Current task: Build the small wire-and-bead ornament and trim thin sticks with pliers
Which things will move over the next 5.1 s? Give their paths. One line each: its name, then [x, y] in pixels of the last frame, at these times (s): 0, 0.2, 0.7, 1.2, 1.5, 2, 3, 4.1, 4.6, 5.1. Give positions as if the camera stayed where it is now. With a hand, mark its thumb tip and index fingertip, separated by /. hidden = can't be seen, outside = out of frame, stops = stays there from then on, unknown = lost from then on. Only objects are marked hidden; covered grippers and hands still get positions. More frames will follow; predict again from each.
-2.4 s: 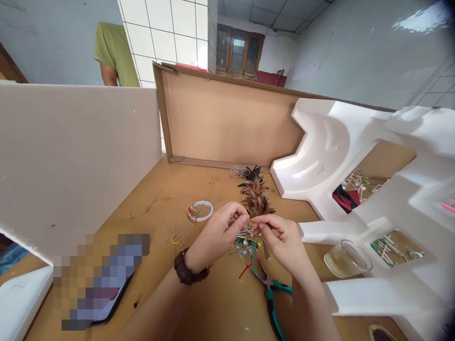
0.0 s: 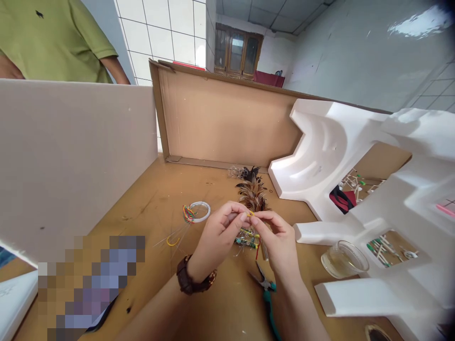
wire-and-bead ornament with coloured ties: [248, 237] [249, 237] [249, 239] [247, 254] [244, 252] [249, 248] [250, 248] [247, 244] [251, 241] [257, 256]
left hand: [248, 214]/[249, 216] [248, 215]/[250, 217] [244, 217]/[246, 221] [253, 230]/[254, 231] [252, 227]/[255, 228] [250, 228]/[252, 232] [256, 233]/[259, 219] [250, 223]/[253, 229] [241, 224]/[247, 228] [253, 231]/[255, 235]
right hand: [253, 218]/[252, 216] [256, 218]/[254, 217] [257, 221]/[255, 221] [256, 232]/[254, 227] [255, 231]/[253, 229] [257, 230]/[255, 227] [259, 229]/[264, 229] [260, 226]/[259, 227] [272, 231]/[273, 233] [265, 228]/[266, 228]

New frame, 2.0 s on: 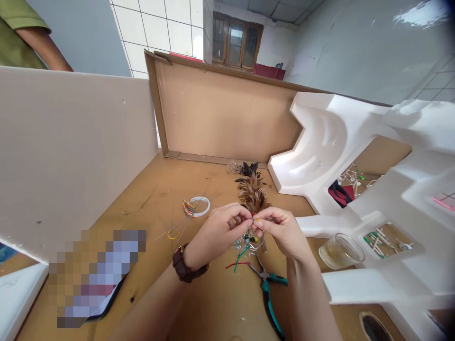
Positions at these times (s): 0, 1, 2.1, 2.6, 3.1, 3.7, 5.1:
wire-and-bead ornament with coloured ties: [249, 240] [250, 240] [247, 236] [251, 233] [257, 247] [250, 248] [239, 237]
left hand: [250, 221]/[252, 225] [255, 225]/[258, 212] [250, 216]/[253, 221] [241, 217]/[247, 221] [253, 223]/[254, 227] [249, 220]/[253, 225] [249, 215]/[247, 218]
right hand: [257, 223]/[255, 220] [258, 221]/[264, 222] [260, 219]/[259, 220] [272, 224]/[272, 225] [265, 221]/[266, 220] [254, 227]/[252, 224] [251, 227]/[243, 227]

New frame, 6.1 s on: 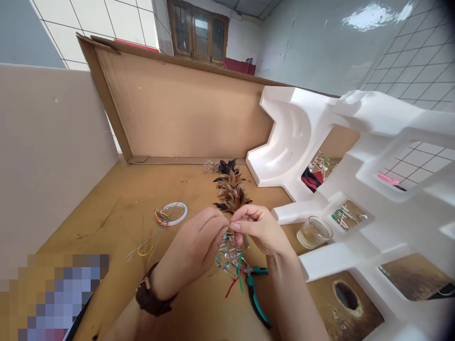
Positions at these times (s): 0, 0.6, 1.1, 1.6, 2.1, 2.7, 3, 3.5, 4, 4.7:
wire-and-bead ornament with coloured ties: [230, 251] [231, 257] [229, 255] [228, 248] [230, 243] [232, 245] [233, 241] [233, 238] [236, 236] [240, 239]
left hand: [224, 230]/[230, 234] [225, 232]/[229, 239] [227, 229]/[230, 232] [227, 228]/[228, 230] [224, 227]/[225, 230] [227, 231]/[228, 235] [227, 223]/[233, 225] [232, 223]/[237, 221] [233, 224]/[239, 217] [231, 226]/[242, 225]
right hand: [232, 226]/[234, 223] [235, 231]/[235, 228] [233, 231]/[234, 228] [232, 230]/[233, 226] [230, 225]/[233, 224] [231, 226]/[235, 225] [234, 225]/[239, 223] [238, 219]/[243, 218] stops

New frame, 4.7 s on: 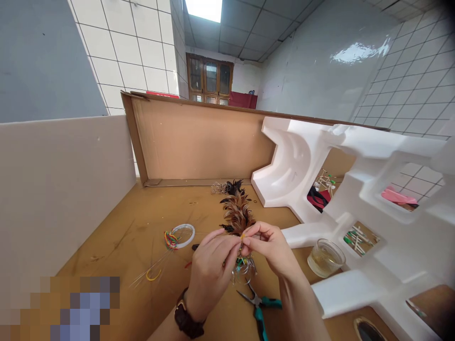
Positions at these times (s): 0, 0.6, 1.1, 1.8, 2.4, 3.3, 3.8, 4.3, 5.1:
wire-and-bead ornament with coloured ties: [244, 261] [243, 262] [242, 261] [241, 261] [242, 267] [240, 266] [234, 268] [234, 275] [231, 282]
left hand: [236, 248]/[245, 246] [235, 249]/[246, 249] [237, 247]/[240, 236] [237, 244]/[239, 244] [240, 249]/[245, 252] [233, 243]/[239, 243] [235, 247]/[233, 250] [239, 247]/[235, 250] [237, 251]/[235, 254]
right hand: [245, 240]/[247, 239] [245, 241]/[241, 236] [244, 241]/[248, 240] [244, 241]/[246, 241] [245, 242]/[247, 241] [244, 246]/[247, 246] [241, 246]/[242, 248] [240, 245]/[242, 248] [243, 254]/[238, 260]

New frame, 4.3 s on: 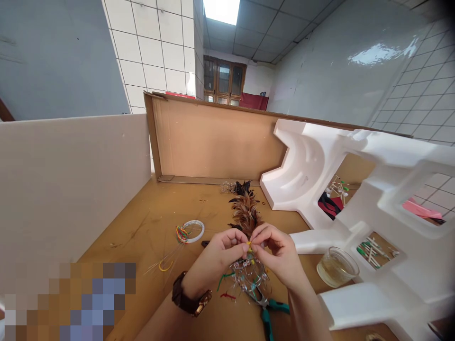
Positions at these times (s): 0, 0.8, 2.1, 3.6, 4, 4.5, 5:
wire-and-bead ornament with coloured ties: [248, 274] [245, 280] [245, 271] [243, 251] [240, 244] [241, 245] [250, 233]
left hand: [253, 247]/[249, 250] [252, 250]/[249, 253] [248, 242]/[247, 243] [233, 230]/[232, 230] [225, 221]/[225, 221] [225, 221]/[228, 220] [242, 240]/[246, 223]
right hand: [254, 246]/[257, 248] [257, 254]/[253, 260] [258, 249]/[250, 248] [260, 237]/[258, 231] [251, 258]/[248, 224] [252, 239]/[248, 236] [262, 224]/[262, 223]

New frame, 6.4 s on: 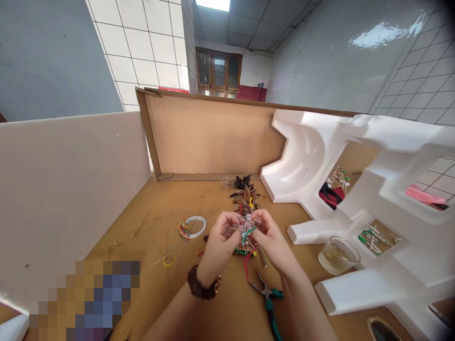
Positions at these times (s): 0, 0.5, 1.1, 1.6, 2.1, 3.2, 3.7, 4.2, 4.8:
wire-and-bead ornament with coloured ties: [245, 230] [246, 221] [247, 219] [242, 225] [249, 223] [251, 225] [236, 234] [254, 229] [262, 221]
left hand: [240, 225]/[236, 223] [227, 216]/[222, 215] [224, 214]/[223, 210] [234, 222]/[231, 217] [222, 220]/[221, 203] [254, 253]/[242, 209] [251, 240]/[244, 212] [232, 222]/[235, 205] [262, 245]/[255, 217]
right hand: [254, 228]/[256, 218] [266, 221]/[269, 211] [270, 217]/[271, 210] [240, 248]/[251, 203] [241, 238]/[242, 218] [241, 233]/[240, 225] [231, 248]/[226, 243] [253, 219]/[244, 220] [263, 209]/[258, 209]

